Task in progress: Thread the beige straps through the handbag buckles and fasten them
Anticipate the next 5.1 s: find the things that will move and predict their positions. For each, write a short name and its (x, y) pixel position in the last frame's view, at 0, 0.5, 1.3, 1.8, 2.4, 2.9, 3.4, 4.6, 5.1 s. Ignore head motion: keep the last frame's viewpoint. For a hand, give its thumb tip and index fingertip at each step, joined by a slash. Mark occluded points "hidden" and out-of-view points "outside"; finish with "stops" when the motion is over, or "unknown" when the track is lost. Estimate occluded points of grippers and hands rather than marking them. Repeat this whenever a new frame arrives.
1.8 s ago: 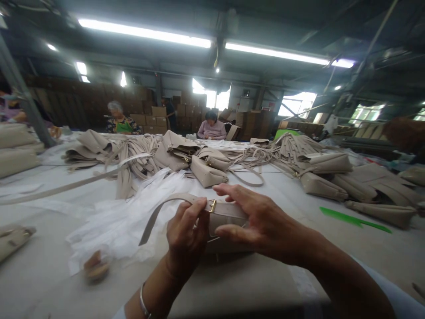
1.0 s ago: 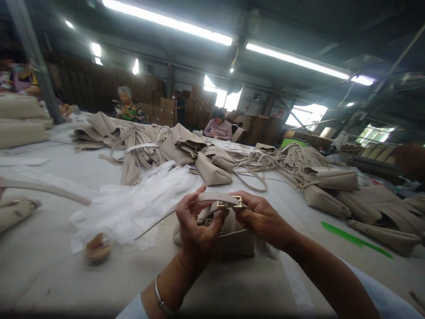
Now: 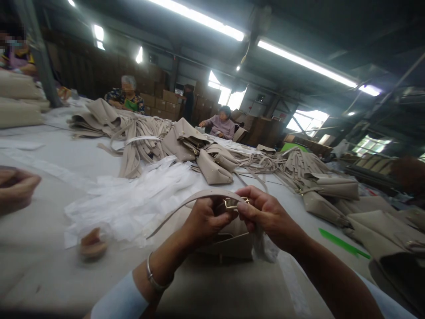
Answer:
beige strap with gold buckle: (228, 198) (226, 199) (228, 195) (227, 199) (244, 215) (255, 217) (247, 219) (233, 219) (233, 221)
white protective strap sleeve: (265, 248) (259, 250) (258, 237) (250, 247) stops
left hand: (237, 210)/(237, 204) (238, 215)/(239, 211) (233, 211)/(230, 206) (245, 220)/(244, 214) (246, 226)/(240, 212) (249, 226)/(239, 212) (249, 230)/(243, 216) (227, 221)/(230, 210) (236, 229)/(235, 226)
right hand: (237, 203)/(235, 197) (235, 204)/(234, 199) (241, 205)/(240, 197) (214, 188)/(214, 189) (170, 192)/(178, 196) (276, 211)/(291, 217) (258, 219)/(271, 220) (239, 228)/(241, 219) (237, 229)/(241, 223)

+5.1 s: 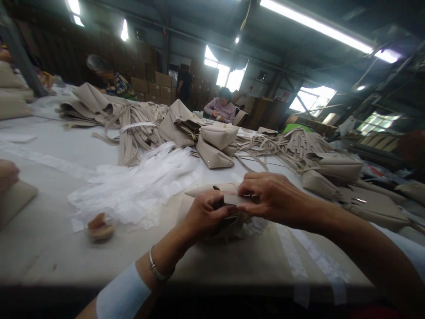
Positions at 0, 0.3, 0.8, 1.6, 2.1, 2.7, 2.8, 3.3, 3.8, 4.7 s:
beige strap with gold buckle: (235, 200) (229, 193) (227, 203) (230, 200) (230, 200) (231, 202) (232, 201) (229, 205) (229, 207) (232, 209)
left hand: (238, 207)/(238, 204) (233, 207)/(230, 200) (217, 211)/(218, 206) (224, 211)/(221, 205) (231, 211)/(228, 208) (229, 210)/(226, 202) (230, 211)/(227, 203) (232, 212)/(228, 206) (234, 215)/(229, 207) (233, 217)/(229, 207)
right hand: (239, 207)/(243, 201) (228, 197)/(232, 194) (233, 201)/(237, 200) (238, 201)/(241, 202) (237, 201)/(241, 202) (240, 200)/(241, 205) (241, 200)/(242, 205) (238, 202)/(243, 209) (236, 207)/(243, 211) (241, 207)/(234, 200)

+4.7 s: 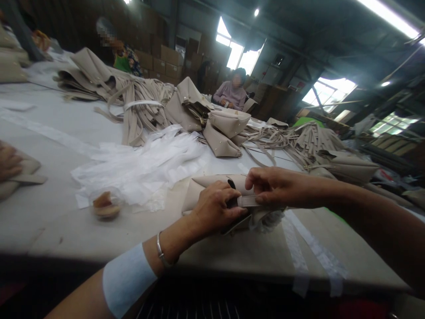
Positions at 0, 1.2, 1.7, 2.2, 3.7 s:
beige strap with gold buckle: (246, 201) (241, 197) (236, 190) (231, 189) (226, 185)
left hand: (246, 209)/(241, 198) (242, 204)/(236, 196) (239, 197)/(233, 192) (235, 182)/(222, 183) (201, 189)/(187, 195)
right hand: (258, 200)/(249, 192) (250, 196)/(242, 189) (245, 192)/(236, 183) (237, 198)/(231, 186) (242, 189)/(245, 180)

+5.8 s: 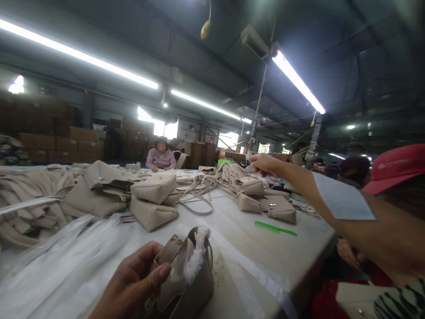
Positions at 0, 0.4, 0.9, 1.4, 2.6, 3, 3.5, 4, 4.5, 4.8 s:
beige handbag: (186, 284) (194, 283) (188, 281) (191, 274) (167, 303) (142, 316) (145, 315) (146, 317) (157, 314) (149, 316)
beige strap with gold buckle: (171, 251) (160, 268) (173, 254) (184, 244) (167, 252) (151, 254) (140, 239) (131, 236) (140, 234) (137, 241)
white protective strap sleeve: (197, 255) (197, 255) (197, 255) (197, 255) (217, 236) (203, 238) (182, 230) (177, 221) (186, 217) (187, 224)
left hand: (171, 263)/(167, 266) (172, 275)/(178, 260) (178, 262)/(170, 268) (181, 249)/(170, 265) (180, 257)/(177, 251) (104, 276)/(105, 268) (129, 305)/(127, 311) (130, 299)/(129, 304) (135, 301)/(133, 302) (136, 298)/(133, 300)
right hand: (241, 170)/(242, 171) (157, 265)/(155, 265) (179, 258)/(200, 239) (197, 177)/(196, 169) (169, 246)/(184, 239) (146, 241)/(169, 235) (106, 231)/(128, 237) (111, 206)/(112, 216) (113, 210)/(133, 216) (122, 225)/(138, 225)

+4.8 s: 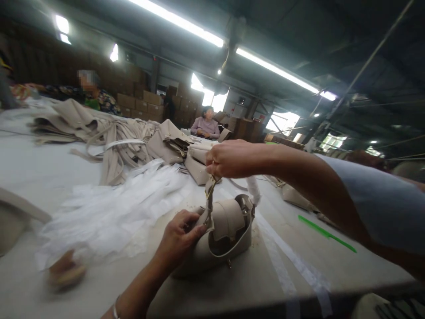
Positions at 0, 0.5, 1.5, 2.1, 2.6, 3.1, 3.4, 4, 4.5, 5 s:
beige handbag: (218, 239) (212, 238) (204, 237) (204, 237) (219, 248) (223, 254) (216, 243) (217, 237) (214, 239) (212, 234)
beige strap with gold buckle: (211, 187) (213, 222) (232, 234) (231, 248) (248, 252) (253, 254) (261, 249) (258, 252) (257, 251) (249, 249)
white protective strap sleeve: (253, 189) (256, 195) (287, 208) stops
left hand: (205, 224)/(201, 224) (207, 234)/(206, 229) (195, 248)/(196, 247) (203, 252)/(201, 256) (205, 254)/(195, 256) unknown
right hand: (206, 170)/(215, 174) (211, 215)/(235, 216) (207, 234)/(218, 244) (202, 245)/(220, 252) (212, 260)/(230, 258) (215, 262)/(232, 260) (217, 250)/(233, 250) (213, 245)/(225, 248) (218, 244)/(222, 249) (212, 241)/(219, 242)

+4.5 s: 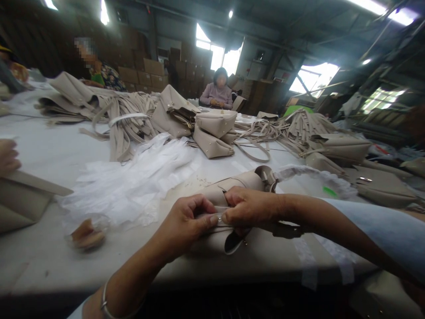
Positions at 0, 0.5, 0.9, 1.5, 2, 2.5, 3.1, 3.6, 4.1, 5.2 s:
beige handbag: (226, 214) (223, 209) (220, 216) (242, 223) (274, 241) (277, 248) (270, 266) (266, 279) (248, 285) (221, 245)
beige strap with gold buckle: (280, 230) (269, 227) (239, 203) (261, 171) (256, 150) (271, 170) (268, 183) (275, 193) (270, 201) (236, 194)
white protective strap sleeve: (315, 177) (315, 177) (310, 164) (333, 162) (370, 161) (351, 141) (334, 158) (361, 169) (373, 175) (302, 168)
left hand: (220, 217)/(211, 217) (216, 214)/(210, 219) (211, 205)/(207, 207) (232, 195)/(222, 201) (271, 166)/(245, 170) (259, 182)/(248, 184) (264, 192)/(253, 192) (267, 201)/(260, 196) (271, 219)/(257, 180) (223, 202)/(220, 195)
right hand: (230, 221)/(235, 225) (223, 217)/(231, 218) (248, 216)/(232, 214) (312, 175)/(300, 158) (344, 129)/(325, 113) (340, 128)/(316, 136) (373, 134)/(312, 130) (363, 140)/(308, 157) (327, 157)/(268, 165) (241, 177)/(233, 194)

